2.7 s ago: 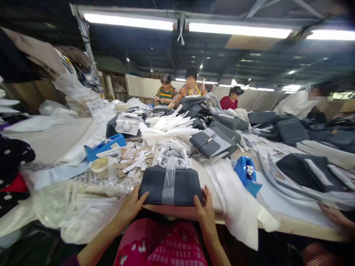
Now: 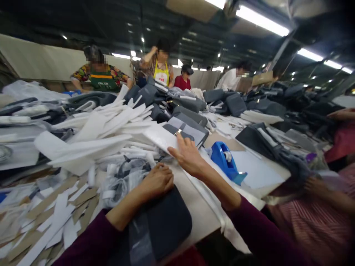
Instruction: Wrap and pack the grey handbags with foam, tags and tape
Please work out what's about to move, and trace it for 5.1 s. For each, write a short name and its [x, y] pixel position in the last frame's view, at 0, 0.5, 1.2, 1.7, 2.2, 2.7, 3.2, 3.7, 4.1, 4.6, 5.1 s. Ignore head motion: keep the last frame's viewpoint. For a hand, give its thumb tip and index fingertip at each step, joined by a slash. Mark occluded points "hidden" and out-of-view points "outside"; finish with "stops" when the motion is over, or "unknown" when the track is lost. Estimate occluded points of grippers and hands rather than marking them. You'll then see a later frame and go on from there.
grey handbag with tape band: [155, 218] [167, 212] [170, 211] [174, 205] [175, 203] [175, 206] [173, 208] [174, 207] [173, 205] [158, 223] [154, 227]
white foam strip: [172, 144] [191, 200] [190, 213] [193, 187] [191, 187] [184, 184] [191, 204] [192, 207] [194, 207] [193, 197] [182, 188]
left hand: [173, 180]/[169, 185] [176, 177]/[172, 185] [175, 177]/[172, 185] [174, 179]/[174, 184] [177, 178]/[176, 185] [178, 177]/[175, 187] [177, 176]/[174, 187] [177, 176]/[175, 186] [177, 175]/[173, 185] [179, 180]/[183, 183] [176, 178]/[184, 183]
right hand: [167, 150]/[175, 137] [194, 189]/[189, 175] [184, 196]/[176, 182] [201, 193]/[193, 183] [184, 216]/[182, 213] [189, 192]/[183, 176] [187, 195]/[179, 178] [181, 193]/[173, 174] [177, 192]/[167, 175] [210, 209]/[195, 195] [183, 199]/[188, 194]

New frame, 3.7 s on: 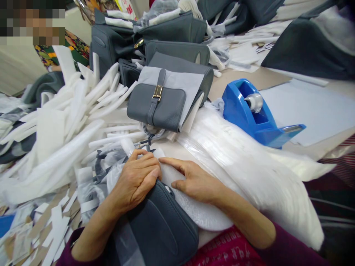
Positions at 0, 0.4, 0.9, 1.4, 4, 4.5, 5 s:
grey handbag with tape band: [155, 225] [154, 222] [141, 243] [134, 253] hidden hidden hidden
white foam strip: [194, 203] [197, 202] [191, 192] [174, 180] hidden hidden hidden
left hand: [157, 170]/[160, 183] [157, 167]/[157, 182] [163, 173]/[177, 170] [153, 176]/[174, 173] unknown
right hand: [174, 185]/[158, 161] [170, 184]/[149, 166] [223, 205]/[192, 193] [178, 195]/[183, 190] unknown

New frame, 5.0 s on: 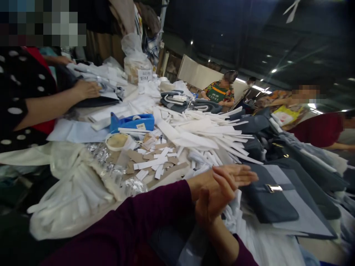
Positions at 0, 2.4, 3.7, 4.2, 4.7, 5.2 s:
grey handbag with tape band: [180, 244] [170, 204] [175, 216] [175, 221] [176, 230] [170, 216]
white foam strip: hidden [165, 183] [132, 212] [158, 216] [156, 203] [172, 189]
right hand: [208, 186]/[214, 176] [172, 183]/[173, 193] [184, 185]/[181, 195] [183, 185]/[181, 196] [176, 183]/[179, 196] [177, 183]/[174, 191]

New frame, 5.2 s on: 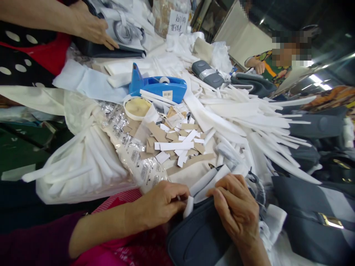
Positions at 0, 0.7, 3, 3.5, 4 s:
grey handbag with tape band: [205, 236] [202, 239] [267, 66] [223, 45] [212, 65]
white foam strip: [201, 188] [205, 183] hidden hidden hidden
left hand: [183, 206]/[190, 211] [191, 210]/[188, 218] outside/[266, 4] [228, 22]/[223, 21] [212, 52]/[210, 54]
right hand: [217, 190]/[209, 199] [201, 193]/[209, 205] unknown

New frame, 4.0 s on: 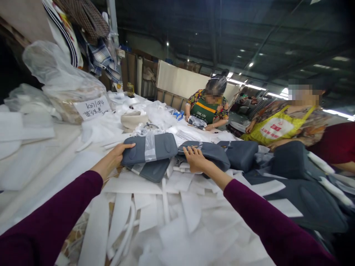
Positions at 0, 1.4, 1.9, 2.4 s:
grey handbag with tape band: [150, 149] [162, 146] stops
grey handbag with foam-wrapped handles: [206, 155] [129, 207] [142, 206] [142, 206]
right hand: [191, 168]/[184, 147] [158, 148]/[159, 157] outside unknown

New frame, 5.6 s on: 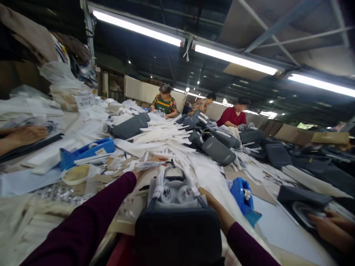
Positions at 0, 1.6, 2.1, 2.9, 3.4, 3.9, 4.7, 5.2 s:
grey handbag with gold buckle: [177, 225] [173, 207] [171, 205] [169, 207] [170, 206] [172, 204] [171, 204] [176, 195]
left hand: [163, 159]/[164, 159] [150, 198]/[146, 191] [152, 212]/[154, 202] [148, 198]/[146, 185] [161, 185]/[156, 179] [163, 188]/[154, 178] [165, 186]/[159, 181] [166, 175]/[162, 172]

